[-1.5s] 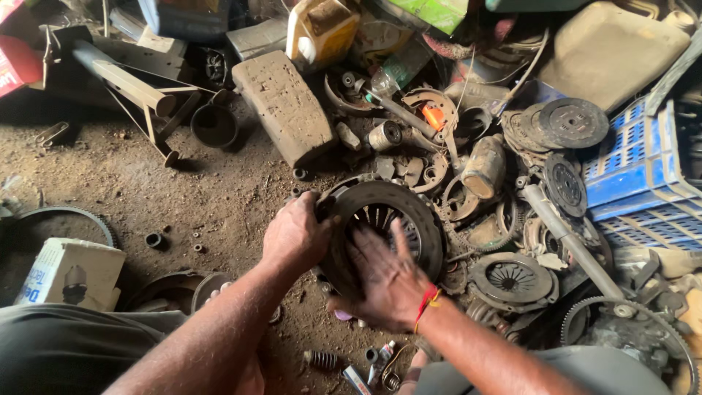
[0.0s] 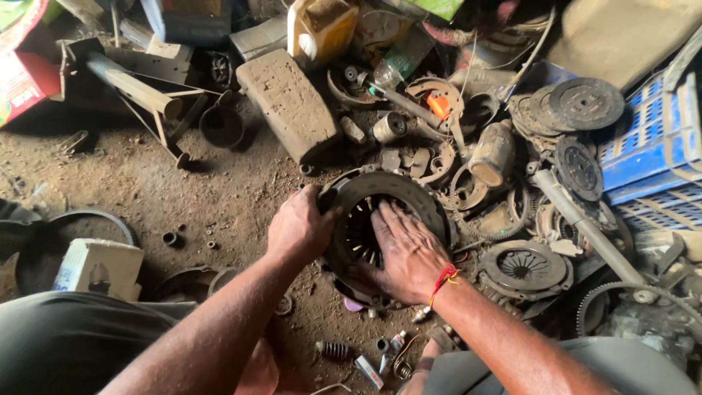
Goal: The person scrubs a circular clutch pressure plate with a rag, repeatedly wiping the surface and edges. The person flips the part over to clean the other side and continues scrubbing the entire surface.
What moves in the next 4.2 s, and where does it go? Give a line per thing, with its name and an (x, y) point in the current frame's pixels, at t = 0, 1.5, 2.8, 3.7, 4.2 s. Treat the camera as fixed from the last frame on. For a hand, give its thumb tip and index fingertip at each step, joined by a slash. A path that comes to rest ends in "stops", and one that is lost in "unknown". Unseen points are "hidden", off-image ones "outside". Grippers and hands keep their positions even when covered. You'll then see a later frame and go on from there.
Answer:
left hand: (339, 210)/(317, 194) (341, 209)/(316, 195) (342, 211)/(318, 192) (340, 209)/(315, 196) (382, 164)/(362, 150)
right hand: (362, 266)/(379, 210) (362, 262)/(383, 207) (349, 286)/(369, 228) (362, 278)/(393, 215) (404, 218)/(401, 158)

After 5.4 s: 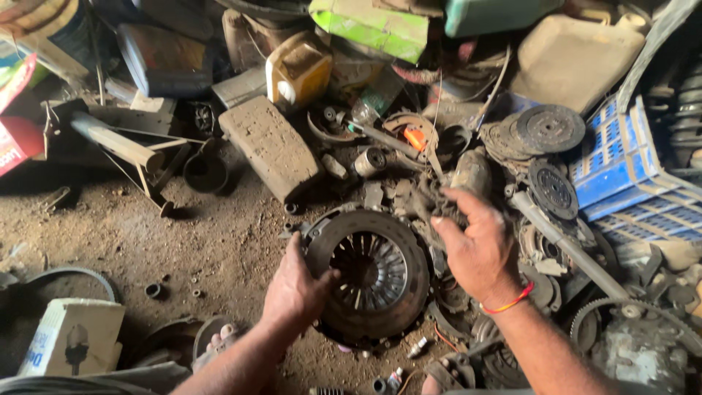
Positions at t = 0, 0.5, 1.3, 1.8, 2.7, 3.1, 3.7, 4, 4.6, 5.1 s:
dirty grey rag: (439, 208) (392, 234) (336, 219) (412, 280) (348, 287) (405, 294) (360, 259) (381, 294) (387, 271) (401, 256)
left hand: (335, 270)/(290, 227) (356, 294)/(292, 227) (351, 294)/(290, 229) (341, 271)/(289, 225) (303, 235)/(308, 237) (305, 241)/(300, 238) (338, 243)/(312, 241) (338, 245)/(311, 235) (337, 242)/(310, 234) (326, 264)/(283, 265)
right hand: (440, 219)/(444, 195) (407, 256)/(404, 221) (359, 232)/(336, 217) (413, 317)/(390, 282) (365, 329)/(336, 309) (435, 310)/(408, 299) (367, 278)/(354, 259) (404, 298)/(390, 304) (394, 298)/(391, 294) (407, 254)/(405, 239)

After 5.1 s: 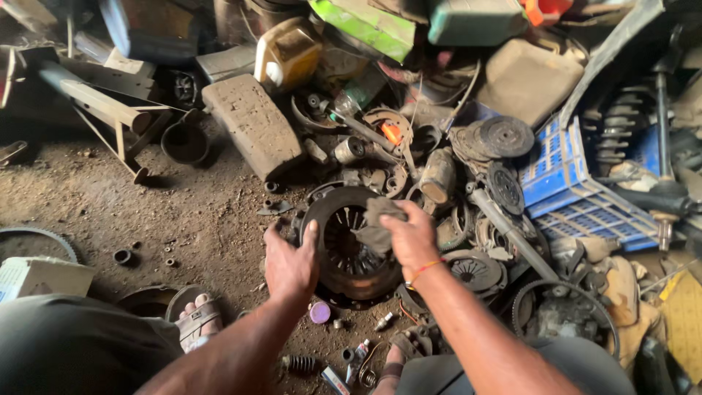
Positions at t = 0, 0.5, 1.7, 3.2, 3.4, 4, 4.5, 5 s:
round clutch pressure plate: (352, 244) (348, 236) (338, 237) (356, 235) (357, 233) (356, 235) (344, 237) (343, 231)
dirty grey rag: (378, 223) (343, 252) (383, 229) (347, 212) (338, 243) (405, 227) (397, 240) (390, 251)
left hand: (313, 225)/(271, 228) (313, 218)/(290, 206) (309, 190)/(287, 186) (319, 201)/(298, 202) (315, 201)/(294, 202) (321, 201)/(300, 201) (327, 188)/(307, 181) (305, 224)/(286, 232)
right hand: (384, 220)/(382, 208) (362, 259)/(346, 257) (392, 235)/(394, 218) (358, 214)/(346, 206) (346, 248)/(330, 246) (404, 227)/(412, 209) (397, 240)/(401, 224) (394, 258)/(406, 240)

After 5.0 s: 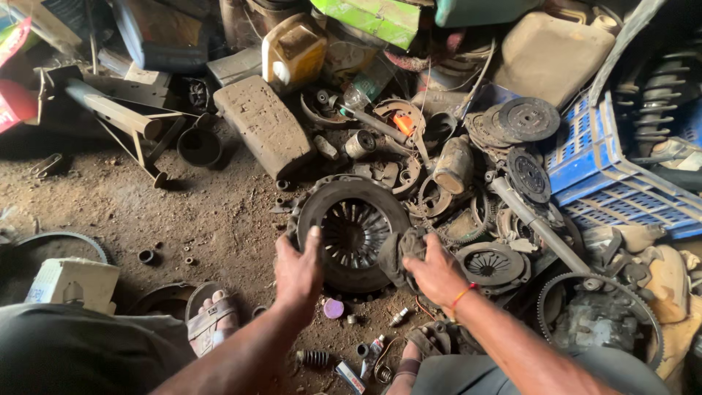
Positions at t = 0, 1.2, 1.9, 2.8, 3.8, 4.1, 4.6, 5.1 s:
dirty grey rag: (401, 253) (343, 229) (399, 221) (421, 240) (350, 256) (356, 210) (350, 228) (469, 208)
left hand: (310, 228)/(294, 235) (327, 201)/(304, 204) (332, 204)/(309, 204) (309, 193)/(299, 196) (319, 210)/(295, 206) (324, 207)/(299, 203) (325, 204)/(301, 199) (322, 221)/(289, 209)
right hand: (405, 260)/(419, 242) (351, 240)/(337, 231) (418, 223)/(403, 212) (404, 245)/(418, 250) (353, 260)/(349, 266) (370, 218)/(358, 225) (354, 225)/(353, 220) (498, 178)/(500, 170)

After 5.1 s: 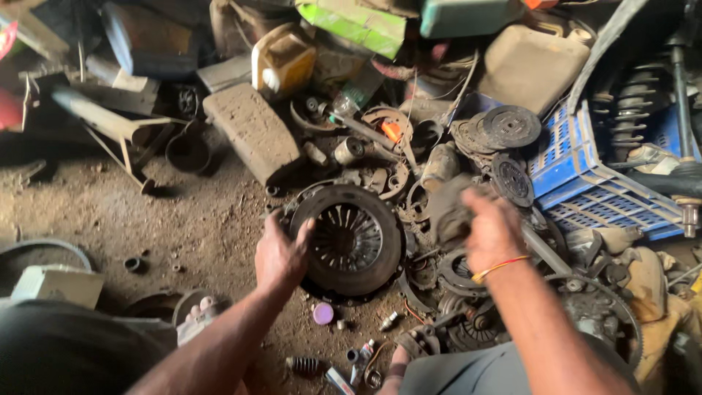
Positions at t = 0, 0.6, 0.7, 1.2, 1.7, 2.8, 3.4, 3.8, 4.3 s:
dirty grey rag: (450, 208) (426, 207) (411, 206) (386, 200) (291, 224) (338, 206) (335, 209) (323, 251) (338, 213)
left hand: (310, 222)/(278, 210) (307, 220)/(277, 208) (304, 221)/(274, 207) (301, 215)/(274, 199) (262, 197)/(295, 202) (293, 206)/(280, 198) (293, 207)/(282, 201) (289, 204)/(276, 199) (310, 207)/(286, 205)
right hand: (477, 180)/(478, 173) (455, 176)/(445, 172) (435, 180)/(424, 173) (387, 197)/(390, 197) (305, 244)/(284, 234) (323, 209)/(323, 204) (320, 206)/(321, 208) (334, 257)/(325, 253) (352, 232)/(340, 225)

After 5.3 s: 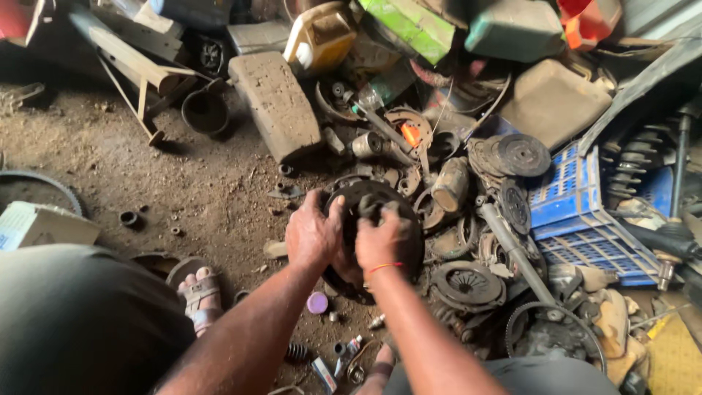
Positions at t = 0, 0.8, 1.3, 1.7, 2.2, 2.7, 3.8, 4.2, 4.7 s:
dirty grey rag: (378, 212) (371, 215) (366, 218) (441, 228) (417, 252) (405, 283) (364, 259) (357, 244) (432, 248)
left hand: (341, 199)/(322, 195) (349, 195)/(326, 189) (353, 196)/(330, 186) (357, 196)/(330, 186) (336, 228)/(308, 231) (344, 204)/(322, 200) (335, 204)/(309, 196) (341, 202)/(317, 195) (362, 201)/(330, 178)
right hand: (364, 215)/(382, 204) (372, 225)/(373, 208) (370, 231)/(363, 214) (457, 229)/(459, 210) (417, 247)/(415, 256) (405, 275)/(397, 276) (375, 260)/(358, 261) (358, 252)/(342, 238) (450, 246)/(435, 220)

